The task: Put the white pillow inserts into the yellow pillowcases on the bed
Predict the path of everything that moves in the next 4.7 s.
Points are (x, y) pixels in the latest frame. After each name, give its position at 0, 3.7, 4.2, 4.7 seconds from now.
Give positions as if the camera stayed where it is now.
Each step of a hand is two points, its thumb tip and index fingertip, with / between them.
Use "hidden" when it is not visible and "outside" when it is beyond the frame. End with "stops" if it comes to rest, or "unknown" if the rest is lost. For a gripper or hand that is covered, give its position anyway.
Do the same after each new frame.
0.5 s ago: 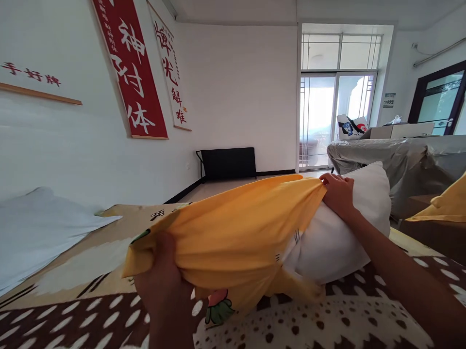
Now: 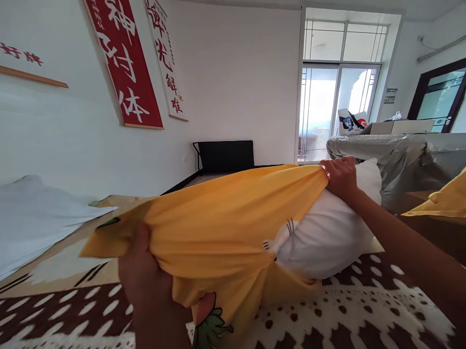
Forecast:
yellow printed pillowcase: (215, 238) (226, 248) (240, 219) (224, 185)
white pillow insert: (328, 228) (321, 228) (335, 227) (349, 183)
right hand: (328, 168)/(322, 165) (279, 222)/(282, 208) (290, 191)/(293, 196) (291, 199)/(306, 209)

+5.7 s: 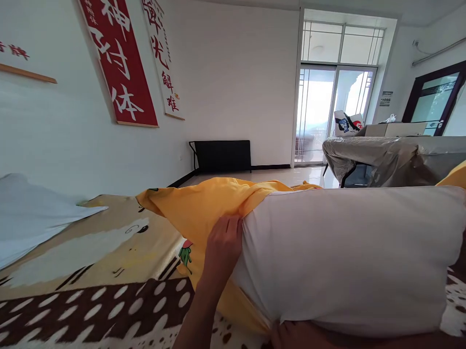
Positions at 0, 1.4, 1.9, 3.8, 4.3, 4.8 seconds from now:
yellow printed pillowcase: (200, 213) (233, 206) (234, 208) (254, 230) (253, 228) (273, 209)
white pillow insert: (339, 257) (356, 274) (358, 274) (331, 283) (324, 285) (258, 279)
left hand: (240, 223)/(242, 225) (298, 199)/(301, 196) (285, 202)/(285, 203) (276, 299)/(281, 292) (291, 279)/(296, 271) (229, 234)/(230, 238)
right hand: (278, 335)/(277, 338) (304, 225)/(303, 222) (303, 213)/(305, 200) (297, 186)/(297, 177) (308, 221)/(312, 223) (286, 219)/(290, 226)

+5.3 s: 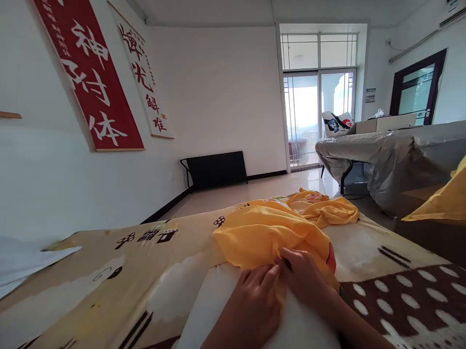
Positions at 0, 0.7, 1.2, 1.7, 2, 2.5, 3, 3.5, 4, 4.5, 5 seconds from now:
yellow printed pillowcase: (269, 235) (253, 238) (253, 254) (258, 269) (260, 270) (256, 269) (254, 267) (249, 272) (247, 274) (254, 273) (259, 252)
white pillow insert: (222, 305) outside outside outside outside outside outside outside outside outside (303, 334)
left hand: (271, 300)/(284, 271) (183, 266)/(187, 269) (185, 264)/(189, 281) (208, 281)/(208, 274) (228, 269)/(229, 269) (191, 251)/(190, 256) (209, 258)/(205, 267) (180, 264)/(181, 273) (194, 275)/(188, 289) unknown
right hand: (279, 256)/(285, 270) (294, 249)/(290, 225) (328, 251)/(315, 249) outside (296, 251)/(295, 251) (291, 257)/(291, 263) (289, 258)/(291, 267) (288, 247)/(291, 256) (276, 267)/(280, 275) (299, 241)/(301, 251) (305, 243)/(297, 220)

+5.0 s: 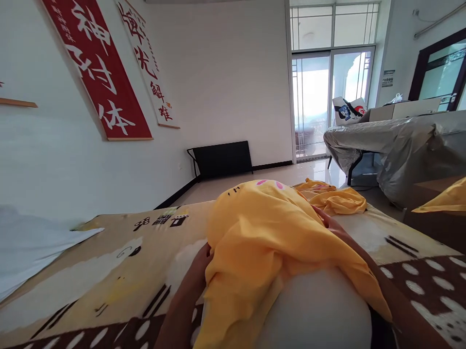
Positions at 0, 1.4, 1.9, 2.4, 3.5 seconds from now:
yellow printed pillowcase: (266, 238) (259, 222) (255, 215) (260, 220) (256, 212)
white pillow insert: (309, 310) (278, 291) stops
left hand: (226, 252)/(232, 247) (186, 258)/(196, 265) (166, 241)/(161, 259) (192, 249)/(188, 258) (196, 239)/(185, 220)
right hand: (311, 230)/(303, 209) (330, 233)/(322, 228) (335, 207)/(339, 201) unknown

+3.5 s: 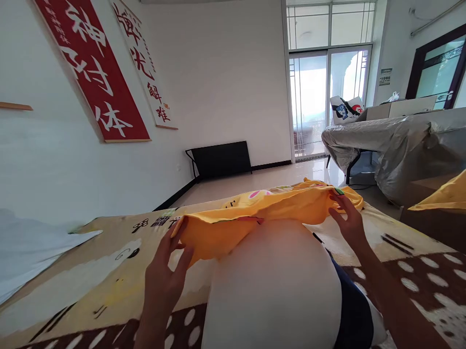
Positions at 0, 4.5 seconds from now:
yellow printed pillowcase: (251, 213) (238, 222)
white pillow insert: (273, 286) (262, 269)
left hand: (191, 242)/(180, 222) (308, 338)/(271, 337)
right hand: (329, 208)/(332, 193) (287, 326)/(285, 335)

